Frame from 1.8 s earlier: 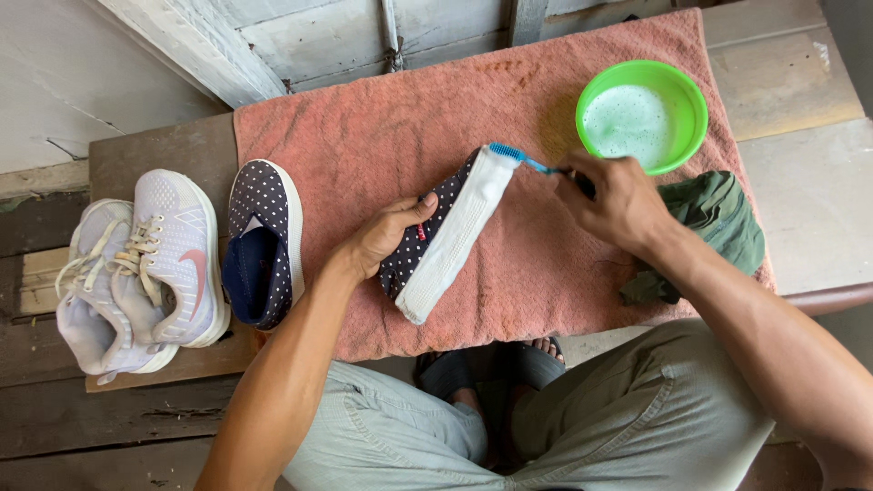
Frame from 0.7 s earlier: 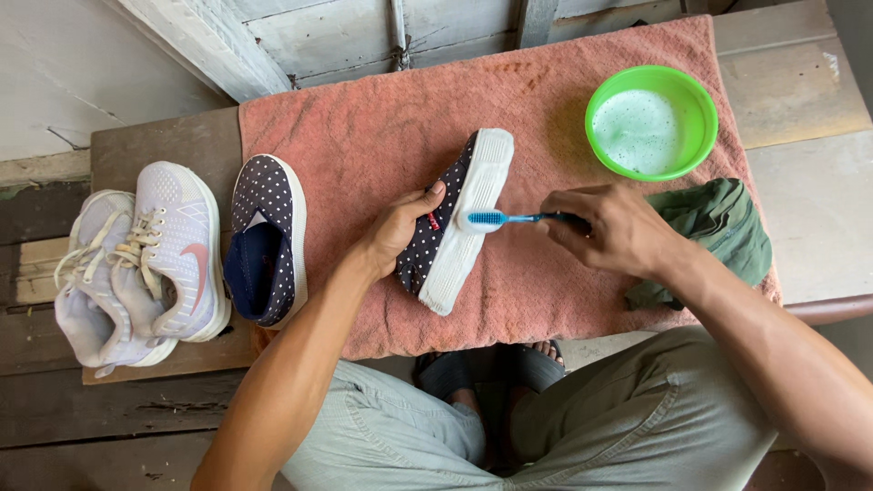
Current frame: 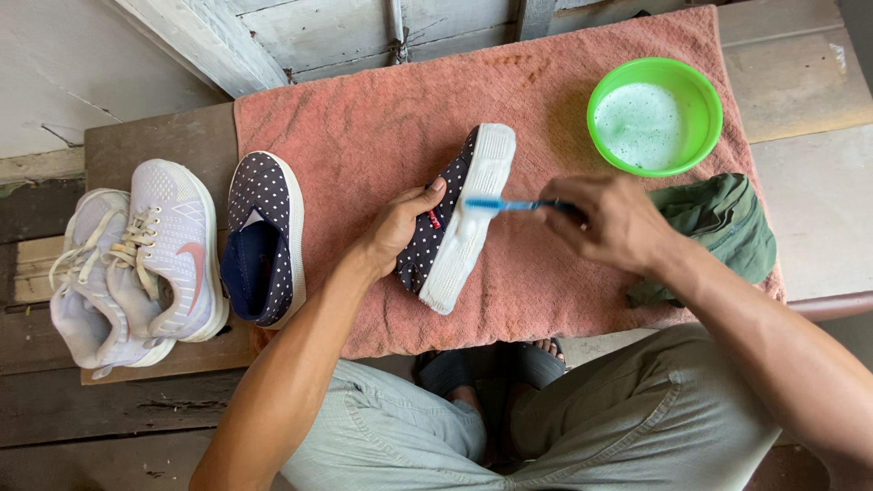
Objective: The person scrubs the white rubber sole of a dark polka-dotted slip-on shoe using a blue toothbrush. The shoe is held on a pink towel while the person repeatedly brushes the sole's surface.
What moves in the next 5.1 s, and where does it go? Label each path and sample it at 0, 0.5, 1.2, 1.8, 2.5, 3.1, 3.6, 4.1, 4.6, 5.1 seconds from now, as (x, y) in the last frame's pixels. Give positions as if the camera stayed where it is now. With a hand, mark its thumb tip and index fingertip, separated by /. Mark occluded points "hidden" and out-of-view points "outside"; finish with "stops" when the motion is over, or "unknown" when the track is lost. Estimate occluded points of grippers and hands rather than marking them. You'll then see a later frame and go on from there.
navy polka-dot slip-on shoe: (454, 218) (454, 215) (452, 200) stops
blue toothbrush: (524, 205) (503, 238) (509, 228) (509, 237) (518, 225) (514, 258) (524, 221) (505, 275) (510, 265) (500, 279)
left hand: (459, 183)/(469, 198) (458, 176)/(460, 202) (443, 163)/(450, 187) (438, 154)/(438, 189) (437, 151)/(436, 185) (437, 153)/(437, 187) (436, 154)/(439, 184) (436, 154)/(436, 185) (435, 155)/(438, 183) (435, 155)/(442, 180)
right hand: (544, 213)/(540, 211) (524, 245)/(518, 231) (531, 233)/(525, 231) (530, 238)/(523, 235) (535, 236)/(525, 231) (531, 260)/(519, 256) (548, 231)/(534, 217) (522, 278)/(528, 273) (533, 267)/(536, 262) (527, 283)/(526, 277)

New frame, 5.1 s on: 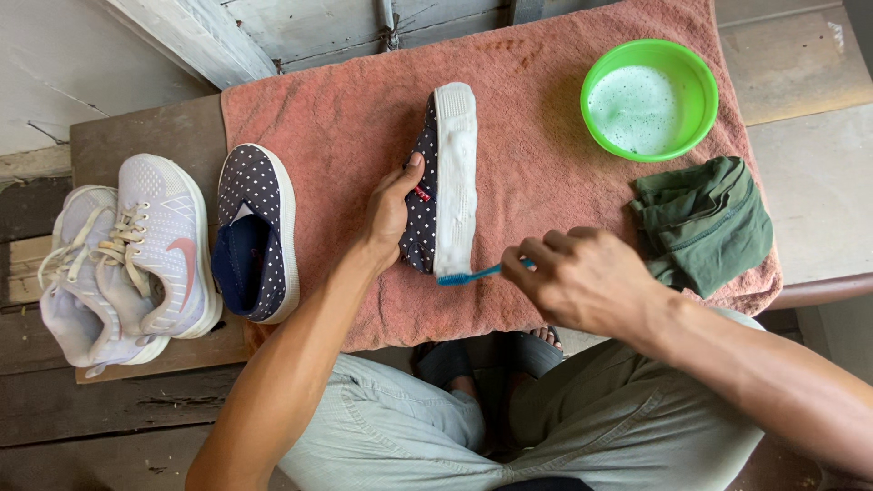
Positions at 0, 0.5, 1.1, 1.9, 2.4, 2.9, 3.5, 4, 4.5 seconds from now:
navy polka-dot slip-on shoe: (442, 184) (443, 187) (443, 185) (442, 185) (444, 186) (445, 192) (445, 210) stops
blue toothbrush: (496, 269) (507, 250) (499, 261) (498, 269) (506, 229) (505, 237) (515, 204) (514, 199) (521, 191)
left hand: (429, 144)/(436, 169) (429, 146)/(439, 170) (429, 145)/(435, 170) (431, 151)/(447, 164) (433, 146)/(443, 167) (435, 150)/(438, 180) (452, 171)/(447, 200) (458, 184)/(451, 209) (461, 182)/(458, 208)
right hand: (523, 272)/(522, 267) (537, 254)/(537, 249) (522, 264)/(525, 259) (515, 273)/(523, 272) (524, 230)/(513, 221) (524, 243)/(510, 232) (539, 213)/(537, 208) (538, 208)/(536, 206) (541, 201)/(545, 197)

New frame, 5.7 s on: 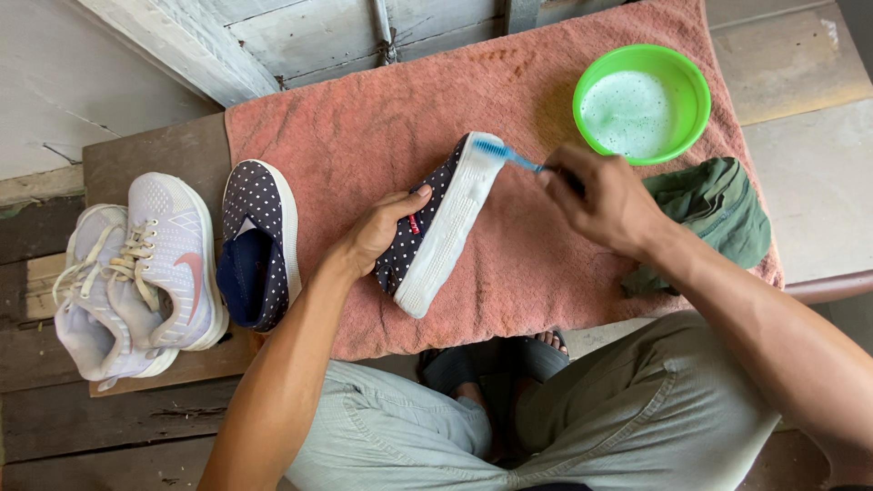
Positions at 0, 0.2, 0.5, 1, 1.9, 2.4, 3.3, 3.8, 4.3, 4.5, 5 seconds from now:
blue toothbrush: (528, 164) (534, 167) (532, 159) (521, 174) (531, 153) (524, 162) (517, 179) (541, 152) (517, 204) (513, 223) (517, 175)
left hand: (452, 193)/(454, 211) (454, 193)/(456, 210) (454, 195)/(456, 213) (454, 191)/(455, 212) (454, 194)/(457, 210) (453, 193)/(454, 208) (455, 191)/(457, 208) (433, 192)/(440, 209) (428, 185)/(437, 199) stops
right hand: (546, 181)/(548, 179) (548, 184)/(551, 187) (549, 172)/(551, 173) (542, 187)/(544, 182) (551, 162)/(545, 175) (544, 176)/(543, 179) (534, 188)/(536, 194) (558, 168)/(554, 174) (515, 212)/(512, 233) (507, 230)/(510, 250) (540, 184)/(539, 196)

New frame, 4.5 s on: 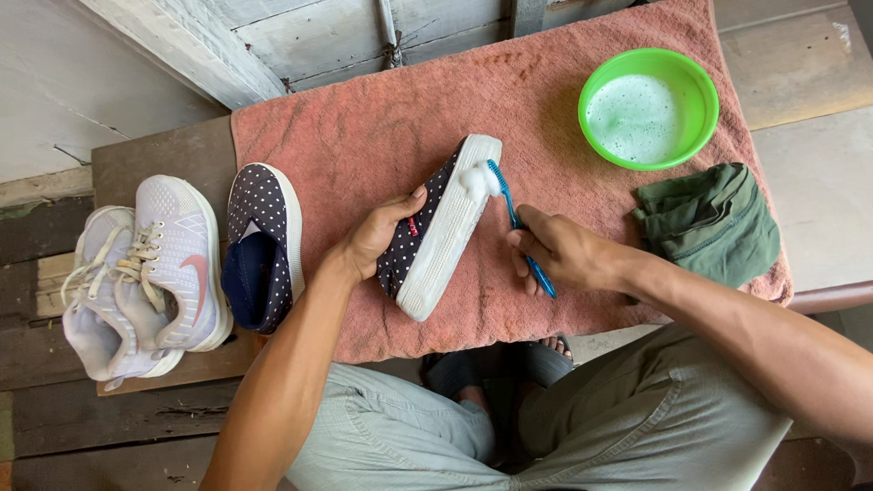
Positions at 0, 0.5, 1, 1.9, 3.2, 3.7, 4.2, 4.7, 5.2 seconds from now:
blue toothbrush: (517, 226) (521, 179) (521, 186) (528, 170) (531, 172) (518, 190) (524, 184) (528, 172) (533, 170)
right hand: (510, 233)/(513, 254) (544, 188)/(543, 200) (543, 198)/(540, 203) (553, 184)/(550, 188) (553, 189)/(551, 185) (542, 203)/(539, 210) (543, 194)/(540, 202) (547, 189)/(544, 192) (552, 181)/(548, 190)

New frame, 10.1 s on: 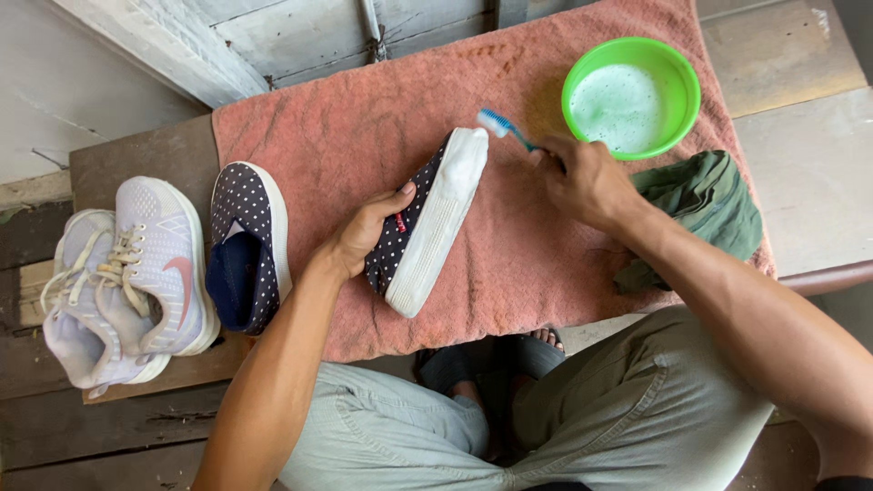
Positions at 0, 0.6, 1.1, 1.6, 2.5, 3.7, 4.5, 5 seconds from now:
navy polka-dot slip-on shoe: (427, 224) (426, 224) (425, 225) (429, 220) (423, 207) stops
blue toothbrush: (528, 146) (513, 156) (490, 193) (499, 188) (484, 196) (479, 208) (472, 253) (478, 223)
left hand: (424, 187)/(430, 203) (424, 186)/(429, 203) (426, 184)/(426, 206) (425, 182)/(435, 199) (412, 174)/(425, 188) (417, 170)/(428, 192) stops
right hand: (543, 159)/(536, 164) (536, 169)/(527, 173) (516, 203)/(509, 206) (521, 200)/(523, 205) (509, 205)/(509, 210) (503, 212)/(500, 216) (494, 253)/(486, 258) (505, 231)/(499, 231)

